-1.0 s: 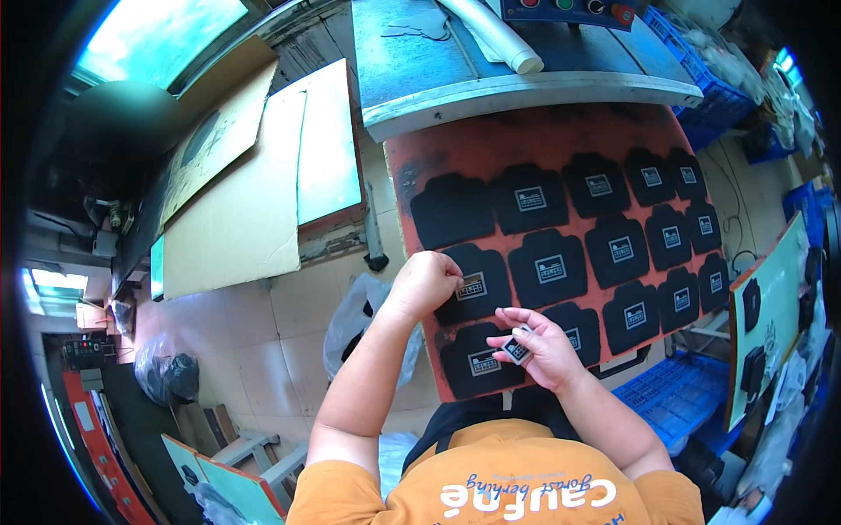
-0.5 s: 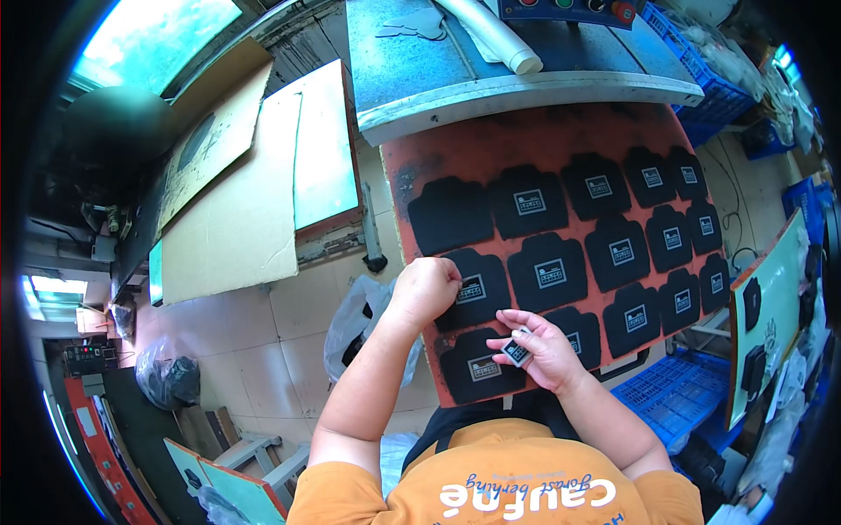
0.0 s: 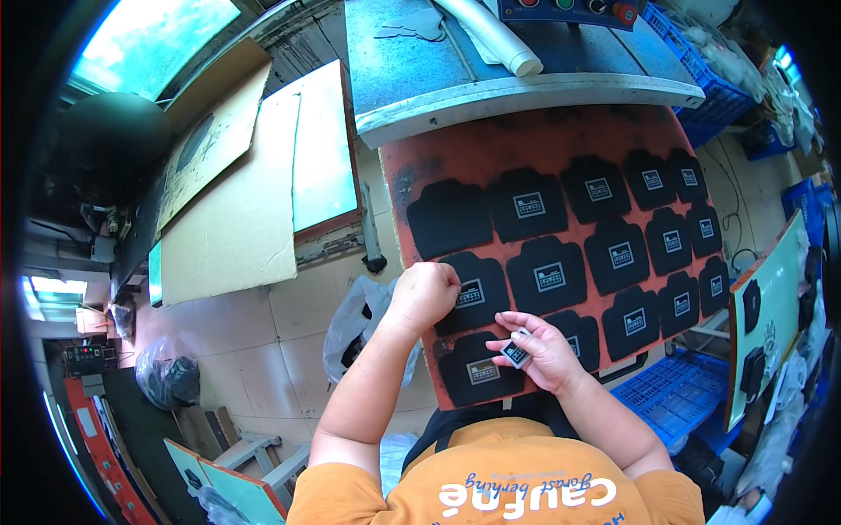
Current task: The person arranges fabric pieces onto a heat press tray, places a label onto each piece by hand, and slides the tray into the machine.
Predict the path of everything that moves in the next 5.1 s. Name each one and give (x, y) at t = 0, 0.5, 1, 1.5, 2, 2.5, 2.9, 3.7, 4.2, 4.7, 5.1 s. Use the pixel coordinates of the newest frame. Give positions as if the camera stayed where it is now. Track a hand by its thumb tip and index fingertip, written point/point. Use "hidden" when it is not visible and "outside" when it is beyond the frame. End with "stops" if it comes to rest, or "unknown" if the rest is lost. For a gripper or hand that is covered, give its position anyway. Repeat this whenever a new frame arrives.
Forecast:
stack of small logo labels: (516, 353) (515, 352) (504, 346) (506, 346) (497, 342) (494, 281) (494, 281) (487, 273) (482, 268) (552, 333) (634, 401)
small logo label: hidden hidden hidden hidden (443, 277) (453, 220) stops
right hand: (515, 331)/(503, 316) (515, 331)/(503, 315) (504, 326)/(492, 306) (502, 341)/(496, 316) (491, 316)/(485, 310) (494, 258)/(485, 243) (494, 258)/(485, 243) unknown

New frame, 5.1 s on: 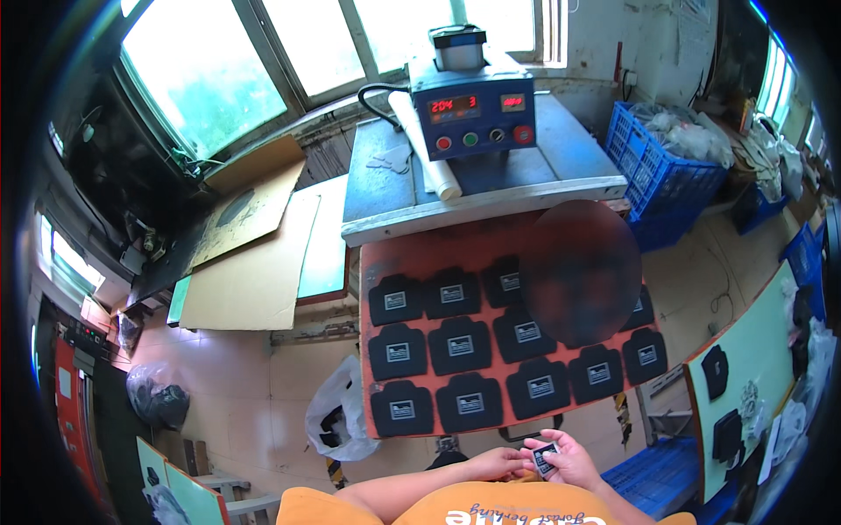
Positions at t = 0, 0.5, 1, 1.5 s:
red heat press tray: (503, 324) (514, 316) (505, 267) (490, 250)
stack of small logo labels: (545, 458) (605, 468) (617, 463) (616, 419)
left hand: (530, 462)/(531, 466) (526, 419)/(540, 424) (513, 363)/(523, 367) (497, 300)/(501, 302)
right hand: (545, 454)/(545, 433) (611, 459)/(610, 445) (627, 449)/(625, 444) (620, 418)/(625, 400)

